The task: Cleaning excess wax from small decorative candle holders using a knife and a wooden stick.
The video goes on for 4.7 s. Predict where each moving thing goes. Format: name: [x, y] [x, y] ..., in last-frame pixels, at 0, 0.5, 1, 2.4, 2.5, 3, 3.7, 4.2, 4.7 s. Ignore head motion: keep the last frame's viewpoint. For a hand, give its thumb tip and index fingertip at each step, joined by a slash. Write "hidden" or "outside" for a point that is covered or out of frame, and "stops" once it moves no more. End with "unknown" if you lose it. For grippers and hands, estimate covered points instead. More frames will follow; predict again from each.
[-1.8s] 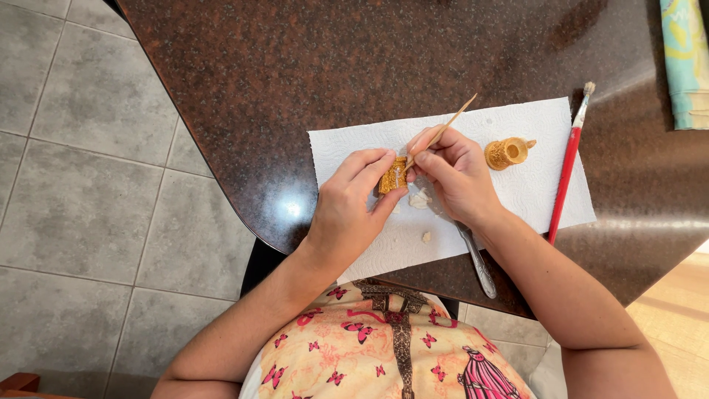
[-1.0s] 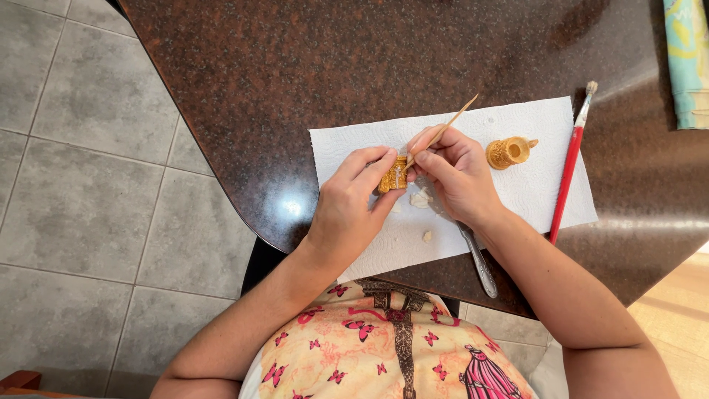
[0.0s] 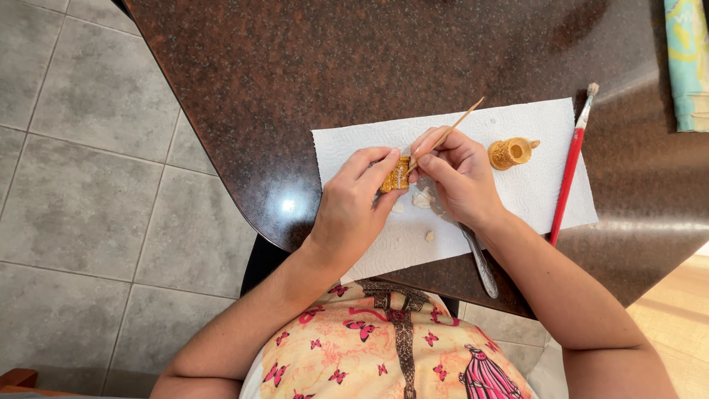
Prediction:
larger gold ornate candle holder: [397, 175] [397, 175] [396, 176] [396, 174] [396, 174] [397, 174] [461, 173] [460, 171] [386, 167]
thin wooden stick: [446, 133] [445, 134] [445, 137] [446, 139] [445, 139] [453, 135] [491, 155] [494, 158] [485, 233]
left hand: [403, 188]/[399, 152] [403, 188]/[398, 152] [404, 187]/[399, 152] [403, 185]/[398, 152] [403, 186]/[399, 151] [397, 188]/[397, 150] [450, 177]/[472, 162] [450, 174]/[472, 165] [387, 190]/[368, 136]
right hand: [417, 156]/[418, 155] [416, 158]/[419, 157] [415, 160]/[417, 158] [415, 163]/[417, 162] [414, 164]/[417, 162] [422, 160]/[423, 156] [479, 160]/[467, 163] [475, 168]/[469, 169] [460, 232]/[462, 224]

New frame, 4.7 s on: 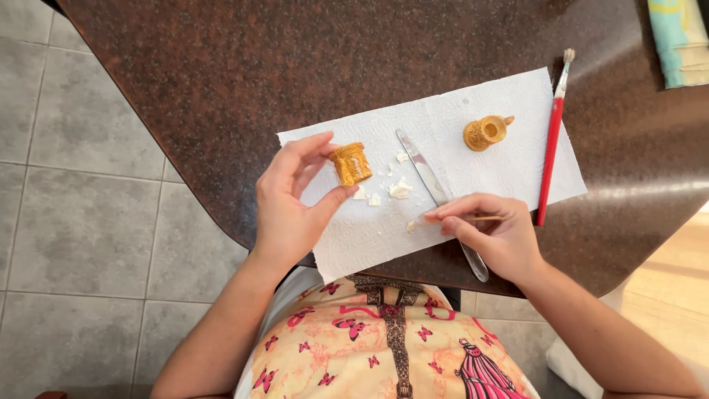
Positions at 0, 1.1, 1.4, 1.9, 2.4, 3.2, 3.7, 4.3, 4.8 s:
larger gold ornate candle holder: [351, 164] [351, 170] [352, 170] [407, 158] [411, 163] [412, 170] [391, 162] [409, 175] [413, 188]
thin wooden stick: [463, 219] [451, 226] [496, 226] [551, 160] [478, 208] [461, 205] [493, 206] [486, 180] [491, 173]
left hand: [356, 187]/[328, 135] [359, 190]/[336, 145] [357, 190]/[341, 146] [394, 171]/[399, 138] [397, 177]/[396, 148] [401, 190]/[394, 158] [393, 191]/[377, 138] [411, 203]/[401, 142] [418, 216]/[410, 169]
right hand: [438, 221]/[438, 213] [450, 227]/[450, 227] [467, 224]/[466, 219] [556, 187]/[530, 137] [484, 220]/[485, 203] [471, 216]/[466, 198] [493, 206]/[492, 201] [469, 193]/[471, 184] [479, 183]/[480, 176]

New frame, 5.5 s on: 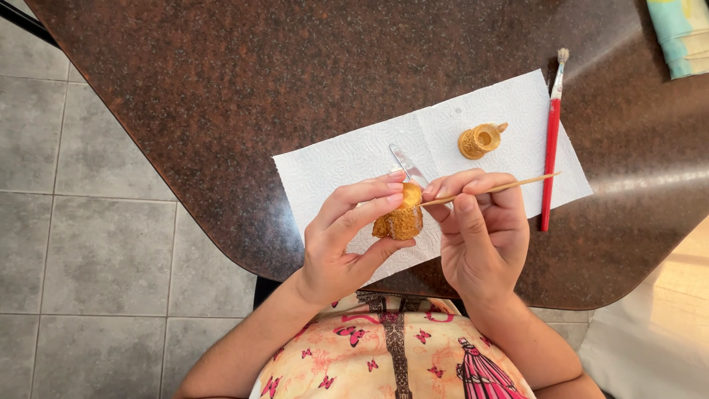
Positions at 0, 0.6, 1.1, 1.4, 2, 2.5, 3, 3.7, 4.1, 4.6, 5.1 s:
larger gold ornate candle holder: [401, 214] [397, 213] [399, 213] [399, 213] [400, 212] [418, 200] [428, 185] stops
thin wooden stick: [490, 188] [482, 187] [485, 189] [483, 189] [484, 189] [528, 174] [544, 156] [534, 160] stops
left hand: [409, 238]/[398, 200] [406, 236]/[395, 196] [407, 236]/[395, 198] [408, 235]/[397, 198] [407, 236]/[397, 198] [425, 225]/[416, 176] [429, 208]/[425, 168] [415, 205]/[422, 173] stops
right hand: [464, 201]/[468, 197] [458, 197]/[463, 192] [459, 199]/[462, 197] [460, 197]/[465, 194] [462, 198]/[466, 196] [497, 179]/[505, 177] [509, 163]/[516, 159] [499, 168]/[505, 166] [499, 167]/[505, 165] [495, 171]/[504, 166] [496, 172]/[502, 170]

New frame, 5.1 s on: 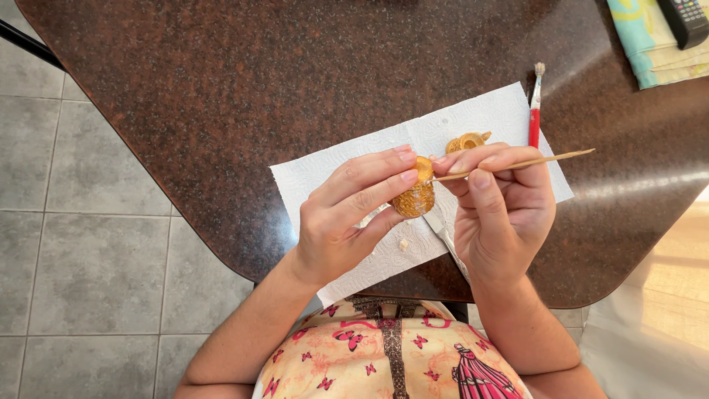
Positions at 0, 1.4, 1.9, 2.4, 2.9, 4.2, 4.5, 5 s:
thin wooden stick: [512, 166] [509, 163] [511, 167] [512, 170] [525, 195] [527, 227] [533, 227] [536, 217]
right hand: [480, 174]/[485, 172] [482, 170]/[487, 168] [480, 177]/[484, 173] [481, 177]/[487, 175] [483, 189]/[494, 189] [476, 206]/[489, 211] [476, 204]/[491, 210] [486, 206]/[500, 204]

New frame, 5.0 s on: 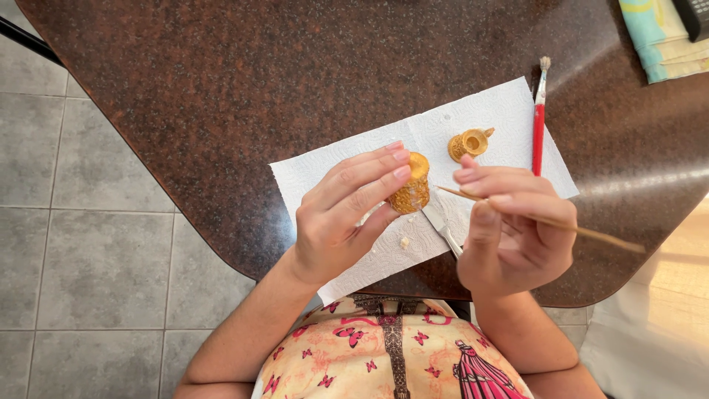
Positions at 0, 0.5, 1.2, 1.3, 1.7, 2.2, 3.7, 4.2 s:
larger gold ornate candle holder: [410, 185] [404, 187] [404, 187] [404, 187] [400, 185] [392, 178] stops
thin wooden stick: [537, 217] [480, 190] [515, 212] [497, 200] [477, 199] [492, 194] [434, 199] [434, 199]
red-handled paintbrush: [538, 142] [538, 142] [538, 142] [538, 142] [538, 142] [538, 142] [495, 237] [506, 236]
left hand: [400, 200]/[406, 171] [411, 210]/[395, 166] [403, 207]/[395, 170] [403, 207]/[394, 171] [405, 208]/[388, 166] [399, 203]/[378, 161] [372, 199]/[384, 189] [374, 203]/[387, 190]
right hand: [486, 205]/[501, 202] [467, 194]/[459, 184] [495, 210]/[488, 204] [484, 204]/[475, 196] [469, 198]/[466, 193] [514, 198]/[497, 202] [548, 255]/[546, 251] [556, 257]/[556, 255]

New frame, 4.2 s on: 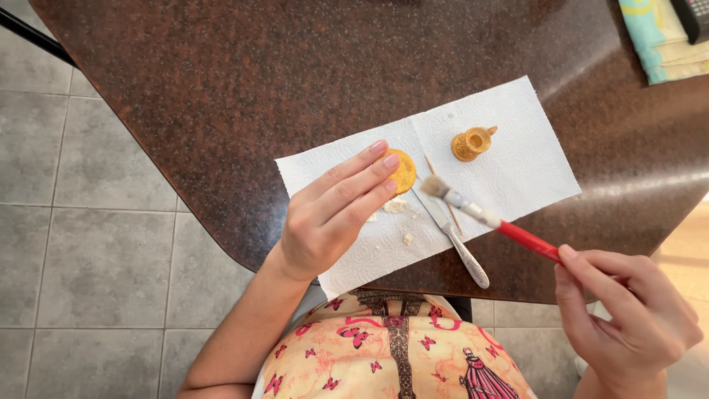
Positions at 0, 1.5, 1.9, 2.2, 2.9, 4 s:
larger gold ornate candle holder: [399, 173] [384, 164] [385, 162] [382, 163] [383, 169] [372, 178]
thin wooden stick: [443, 194] [443, 194] [443, 194] [443, 194] [443, 194] [457, 141]
red-handled paintbrush: [512, 231] [479, 228] [477, 228] [469, 231] [554, 180] [554, 180]
left hand: [383, 196]/[397, 183] [382, 184]/[388, 175] [381, 181]/[390, 172] [381, 180]/[388, 170] [380, 186]/[379, 164] [386, 196]/[369, 163]
right hand: [560, 253]/[561, 251] [529, 251]/[526, 244] [530, 252]/[522, 247] [528, 255]/[520, 246] [466, 215]/[463, 213] [429, 156]/[430, 149]

